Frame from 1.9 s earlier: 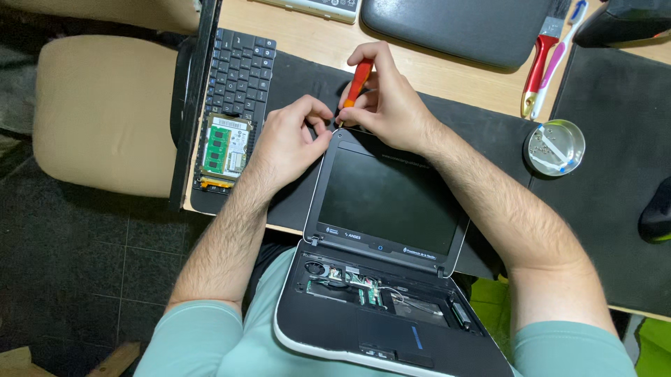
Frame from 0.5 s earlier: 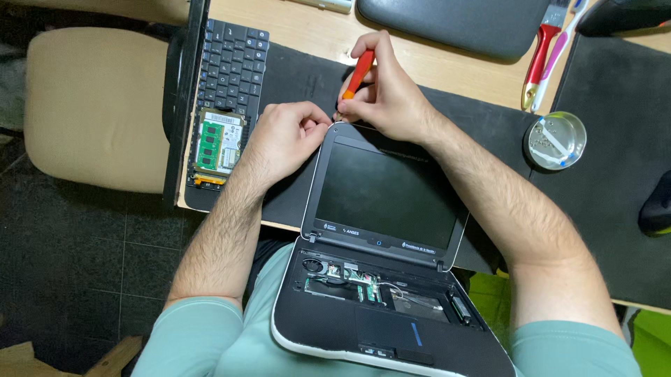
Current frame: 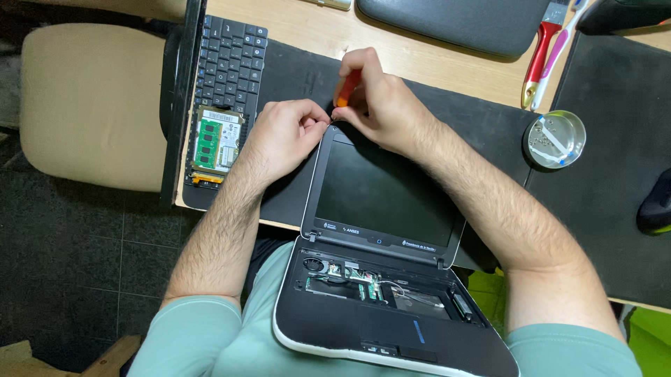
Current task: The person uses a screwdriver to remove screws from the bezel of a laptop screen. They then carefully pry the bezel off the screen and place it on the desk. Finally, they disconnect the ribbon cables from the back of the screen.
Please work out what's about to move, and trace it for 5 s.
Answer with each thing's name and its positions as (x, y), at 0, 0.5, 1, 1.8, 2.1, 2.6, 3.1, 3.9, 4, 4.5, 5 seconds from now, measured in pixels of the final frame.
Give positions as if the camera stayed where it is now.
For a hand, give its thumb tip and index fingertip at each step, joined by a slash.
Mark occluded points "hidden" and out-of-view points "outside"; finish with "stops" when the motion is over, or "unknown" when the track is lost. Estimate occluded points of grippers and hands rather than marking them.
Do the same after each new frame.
red and orange screwdriver: (347, 89) (330, 115) (332, 80) (332, 98) (329, 75) (336, 68) (410, 81) (388, 87) stops
left hand: (320, 124)/(327, 128) (320, 123)/(321, 124) (318, 125)/(324, 129) (319, 125)/(324, 129) (320, 127)/(327, 130) (327, 128)/(324, 131) (339, 136)/(341, 122) (344, 133)/(342, 122) stops
right hand: (337, 113)/(346, 78) (330, 125)/(326, 118) (334, 111)/(320, 62) (332, 118)/(328, 89) (331, 107)/(311, 55) (339, 98)/(316, 29) (388, 110)/(413, 58) (374, 111)/(388, 68) (375, 112)/(390, 69) (377, 114)/(394, 70) (377, 112)/(395, 70)

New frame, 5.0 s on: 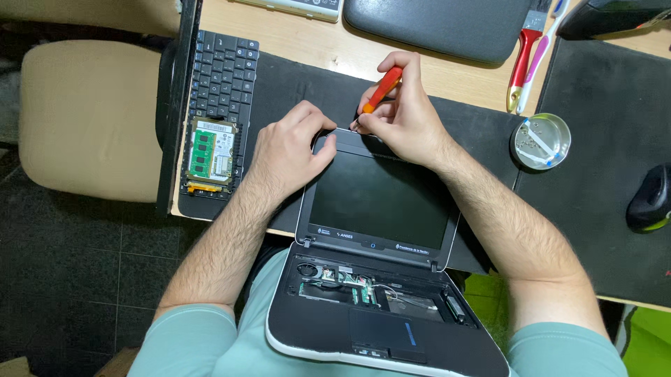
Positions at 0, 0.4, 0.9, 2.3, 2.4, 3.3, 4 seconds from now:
red and orange screwdriver: (380, 93) (381, 98) (366, 119) (388, 122) (378, 129) (451, 109) (430, 137)
left hand: (332, 136)/(329, 129) (331, 136)/(329, 130) (331, 132)/(331, 129) (347, 145)/(341, 131) (349, 144)/(341, 131) (365, 161)/(368, 133) (393, 158)/(390, 139)
right hand: (365, 118)/(381, 78) (367, 121)/(382, 85) (364, 131)/(366, 108) (381, 133)/(390, 110) (379, 133)/(380, 118) (426, 131)/(456, 92) (420, 143)/(430, 125)

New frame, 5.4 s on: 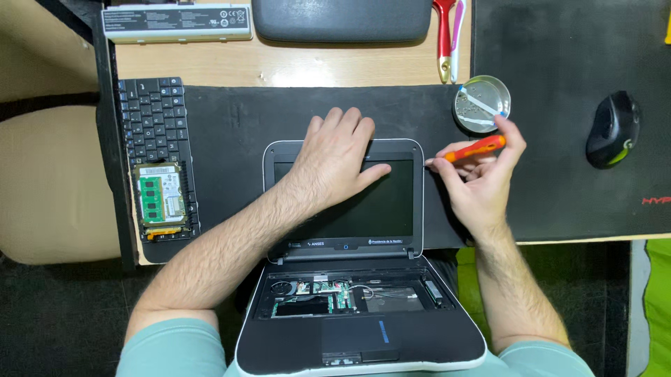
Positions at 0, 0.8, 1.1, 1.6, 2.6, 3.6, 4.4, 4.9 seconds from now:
red and orange screwdriver: (470, 150) (473, 154) (473, 155) (471, 160) (468, 158) (477, 156) (471, 171) (451, 182)
left hand: (386, 169)/(366, 140) (401, 164)/(390, 139) (400, 165)/(391, 140) stops
right hand: (438, 160)/(501, 116) (441, 159)/(499, 127) (443, 161)/(499, 128) (441, 165)/(492, 140) (439, 164)/(475, 147) (444, 159)/(487, 142) (440, 174)/(483, 158) (431, 180)/(459, 173)

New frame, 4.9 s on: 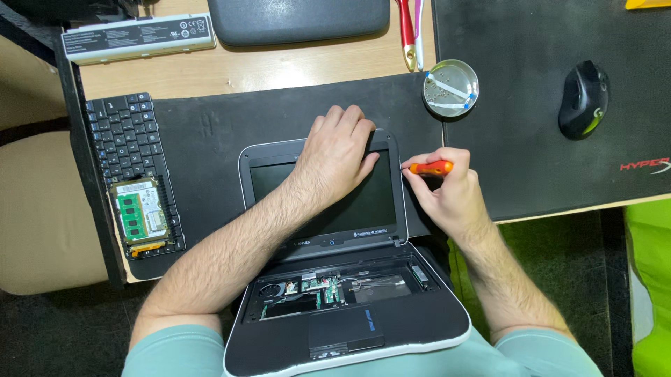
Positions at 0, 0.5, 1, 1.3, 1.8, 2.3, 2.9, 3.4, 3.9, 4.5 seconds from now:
red and orange screwdriver: (428, 169) (446, 170) (431, 190) (443, 181) (451, 207) (436, 218) (452, 213) (436, 224) (458, 200) (370, 160)
left hand: (373, 155)/(369, 131) (373, 155)/(369, 131) (374, 155)/(369, 131) (373, 156)/(371, 130) (374, 156)/(370, 130) (375, 156)/(370, 132) (373, 157)/(369, 132) (374, 155)/(370, 130) (351, 167)/(330, 137) (252, 150)/(267, 145)
right hand: (409, 169)/(433, 159) (416, 176)/(454, 156) (412, 188)/(435, 179) (414, 186)/(446, 168) (419, 209)/(458, 196) (409, 211)/(436, 207) (418, 215)/(459, 202) (412, 218)/(435, 213) (426, 208)/(465, 185) (359, 172)/(372, 150)

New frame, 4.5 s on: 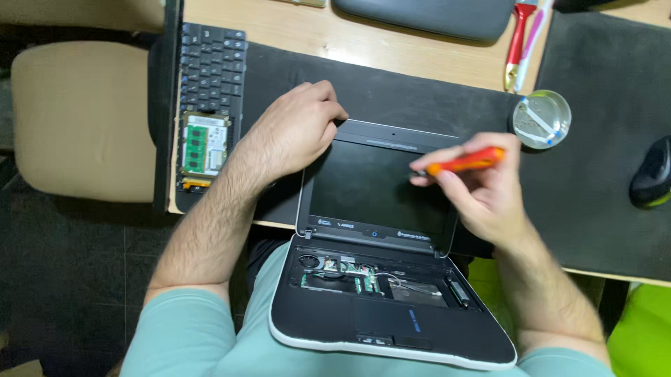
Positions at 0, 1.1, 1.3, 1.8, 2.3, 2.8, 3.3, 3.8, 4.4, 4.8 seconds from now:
red and orange screwdriver: (461, 163) (347, 117) (330, 113) (305, 108) (296, 108) (295, 121) (288, 140) (291, 146) (283, 165) (287, 172)
left hand: (331, 118)/(343, 118) (313, 110)/(329, 129) (318, 110)/(320, 123) (305, 99)/(318, 118) (297, 102)/(306, 116) (318, 113)/(307, 122) (298, 105)/(328, 128) (300, 104)/(330, 128) (304, 100)/(334, 123) (306, 102)/(336, 124)
right hand: (443, 172)/(469, 155) (337, 129)/(343, 102) (321, 125)/(322, 101) (308, 123)/(309, 91) (307, 124)/(294, 84) (301, 133)/(294, 104) (297, 155)/(284, 123) (301, 159)/(284, 127) (290, 165)/(280, 153) (295, 172)/(287, 165)

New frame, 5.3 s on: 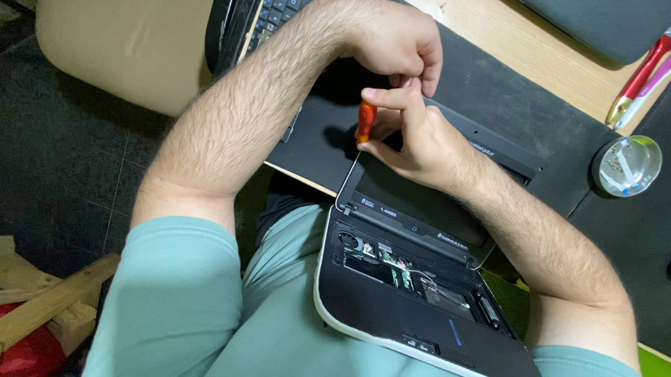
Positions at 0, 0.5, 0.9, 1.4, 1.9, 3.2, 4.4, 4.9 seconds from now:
red and orange screwdriver: (365, 123) (354, 145) (355, 127) (354, 124) (355, 149) (344, 161) (328, 184) (456, 181)
partly disassembled black laptop: (409, 240) (408, 241) (409, 242) (407, 240) (408, 241) (407, 239) (405, 239) (423, 247)
left hand: (403, 68)/(422, 99) (404, 69)/(424, 98) (406, 72)/(424, 99) (404, 71)/(422, 98) (409, 73)/(428, 100) (406, 78)/(431, 98) (412, 84)/(432, 98) (408, 160)/(407, 142)
right hand: (364, 146)/(372, 95) (358, 153)/(356, 146) (361, 151)/(356, 101) (362, 144)/(357, 97) (358, 151)/(344, 137) (350, 177)/(345, 134) (332, 187)/(318, 166) (427, 206)/(476, 155)

